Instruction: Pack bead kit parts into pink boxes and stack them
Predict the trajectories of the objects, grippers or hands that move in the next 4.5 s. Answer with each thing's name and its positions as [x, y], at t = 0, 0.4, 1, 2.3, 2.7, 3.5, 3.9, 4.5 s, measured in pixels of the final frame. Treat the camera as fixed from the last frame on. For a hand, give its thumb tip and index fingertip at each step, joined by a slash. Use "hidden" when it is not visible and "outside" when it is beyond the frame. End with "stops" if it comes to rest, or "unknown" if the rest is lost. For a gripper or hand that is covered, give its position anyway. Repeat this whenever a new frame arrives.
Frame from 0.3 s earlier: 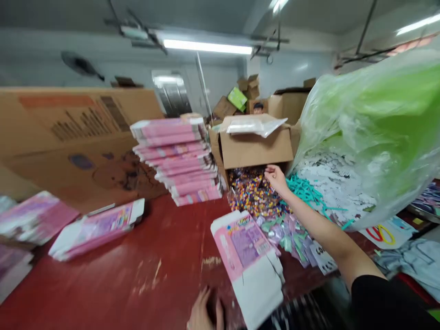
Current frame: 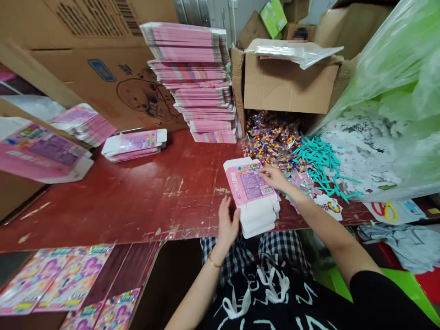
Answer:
pink bead kit box: [249, 188] [251, 189] [273, 265] [265, 271] [256, 261] [199, 227] [209, 221] [221, 212]
small sachet: hidden hidden hidden hidden hidden [307, 182] [267, 189] [256, 200]
left hand: [237, 207]/[230, 195] [248, 217]/[226, 200] [263, 268]/[248, 233] [267, 296]/[247, 260] [264, 269]/[249, 254] [206, 218]/[213, 218] unknown
right hand: [259, 174]/[256, 173] [246, 170]/[252, 170] [282, 238]/[280, 225] [309, 294]/[299, 285] [295, 202]/[295, 195] [306, 179]/[305, 180] [269, 187]/[270, 188] [259, 197]/[260, 197]

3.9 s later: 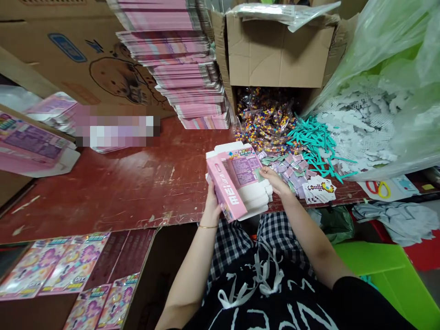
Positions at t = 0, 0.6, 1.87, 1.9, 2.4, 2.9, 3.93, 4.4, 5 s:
pink bead kit box: [199, 207] [211, 199] [220, 192] [219, 193] [221, 193] [218, 188] stops
small sachet: [258, 173] [246, 185] hidden hidden hidden hidden hidden hidden hidden
bag of colorful beads: hidden hidden hidden hidden hidden hidden hidden [286, 200] [285, 191]
printed pattern card: hidden hidden [318, 185] [319, 185] [331, 171] [321, 176] [292, 206] [330, 165] [359, 144]
right hand: [260, 170]/[262, 172] [248, 180]/[251, 181] [322, 178]/[331, 179] [323, 177]/[332, 179] [336, 166]/[335, 169] [326, 170]/[326, 172] [306, 195]/[305, 198] [340, 159]/[338, 163] [357, 138]/[362, 139]

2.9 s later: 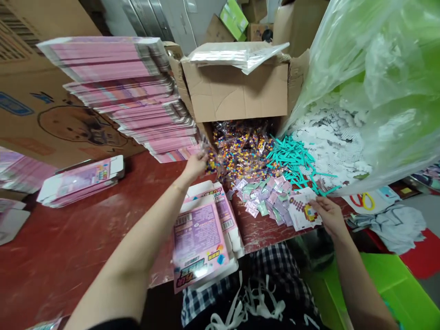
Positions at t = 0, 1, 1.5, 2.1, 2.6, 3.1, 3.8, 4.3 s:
bag of colorful beads: hidden hidden [272, 244] [271, 226] hidden hidden hidden hidden
printed pattern card: [305, 207] [276, 257] [313, 188] [337, 159] [277, 212] [278, 222] [217, 232] [197, 181]
white plastic pegboard: hidden hidden hidden hidden [280, 234] [281, 243] [210, 217] [197, 196]
teal toy hammer: hidden hidden hidden hidden hidden hidden [221, 227] [202, 176]
right hand: [308, 202]/[309, 200] [287, 249]/[288, 246] [320, 182]/[320, 185] [334, 154]/[339, 154] [316, 177]/[312, 175] unknown

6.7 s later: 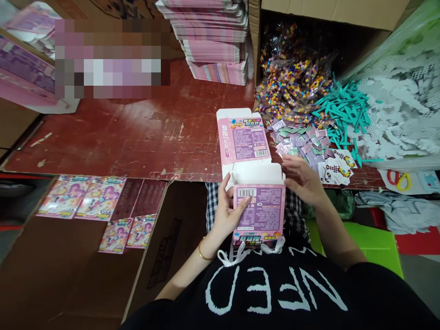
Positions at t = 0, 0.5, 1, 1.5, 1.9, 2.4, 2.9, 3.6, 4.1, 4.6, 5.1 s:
pink bead kit box: [258, 209] [260, 213] [260, 214] [198, 191] [157, 155] stops
pink bead kit box: [244, 142] [244, 142] [244, 142] [244, 142] [242, 145] [245, 174] [263, 199] [254, 213] [262, 217] [264, 223] [275, 239]
left hand: [249, 197]/[231, 176] [260, 205]/[242, 189] [249, 188]/[247, 188] [209, 195]/[192, 176] [160, 135]/[149, 134] [244, 182]/[245, 174] [261, 189]/[242, 158] [247, 197]/[239, 193] [253, 193]/[244, 186] [259, 202]/[250, 198] [259, 237]/[251, 205]
right hand: [278, 182]/[274, 171] [272, 197]/[286, 183] [274, 190]/[266, 184] [276, 179]/[271, 159] [236, 133]/[237, 116] [250, 152]/[256, 148] [274, 187]/[288, 166] [263, 191]/[267, 175] [271, 198]/[274, 191] [274, 209]/[267, 194] [310, 240]/[291, 226]

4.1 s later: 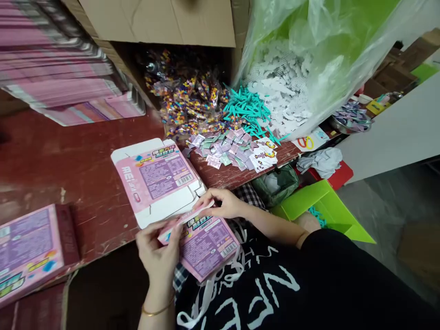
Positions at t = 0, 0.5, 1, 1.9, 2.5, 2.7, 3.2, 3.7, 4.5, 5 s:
pink bead kit box: [205, 241] [209, 247] [218, 258] [168, 224] [152, 194] [148, 195] stops
bag of colorful beads: hidden hidden hidden hidden [199, 131] [193, 170] [221, 177] [197, 181] [216, 183] [222, 181]
printed pattern card: hidden hidden hidden hidden hidden hidden [256, 132] [261, 144] [274, 118] [235, 170]
left hand: [182, 225]/[167, 223] [193, 229]/[182, 231] [200, 267]/[172, 241] [158, 219]/[118, 212] [166, 178]/[114, 160] [204, 173]/[204, 172] [224, 178]/[226, 184] [210, 186]/[213, 186] [224, 184]/[226, 184] [220, 172]/[223, 173]
right hand: [196, 219]/[203, 210] [207, 228]/[196, 217] [234, 238]/[225, 234] [190, 135]/[187, 131] [196, 118]/[207, 120] [189, 150]/[206, 150] [222, 161]/[224, 158] [263, 145]/[271, 143] [278, 109]/[280, 108] [242, 169]/[245, 160]

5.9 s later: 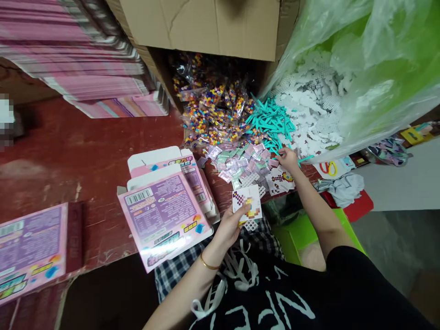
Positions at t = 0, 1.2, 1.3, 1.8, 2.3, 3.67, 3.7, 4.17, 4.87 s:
pink bead kit box: [165, 215] [165, 215] [165, 215] [150, 215] [176, 215] [213, 314] [213, 314] [213, 311] [212, 311]
printed pattern card: [247, 203] [221, 228] [215, 232] [156, 209] [114, 193] outside outside outside hidden
white plastic pegboard: [251, 224] [243, 240] [240, 245] hidden hidden hidden hidden hidden hidden
teal toy hammer: [277, 151] [231, 204] [223, 207] [183, 174] [141, 168] [207, 264] [210, 263] [224, 273] hidden
left hand: [252, 206]/[250, 199] [243, 232]/[237, 212] [243, 233]/[236, 214] [185, 234]/[144, 214] [173, 228]/[116, 221] [194, 329]/[161, 295] [195, 329]/[162, 295] [195, 325]/[163, 288] [196, 313]/[170, 280]
right hand: [277, 156]/[278, 152] [245, 231]/[230, 223] [243, 225]/[231, 218] [173, 191]/[181, 168] [140, 187]/[142, 174] [210, 284]/[212, 266] [210, 280]/[208, 261] [197, 278]/[189, 254] [196, 308]/[192, 296]

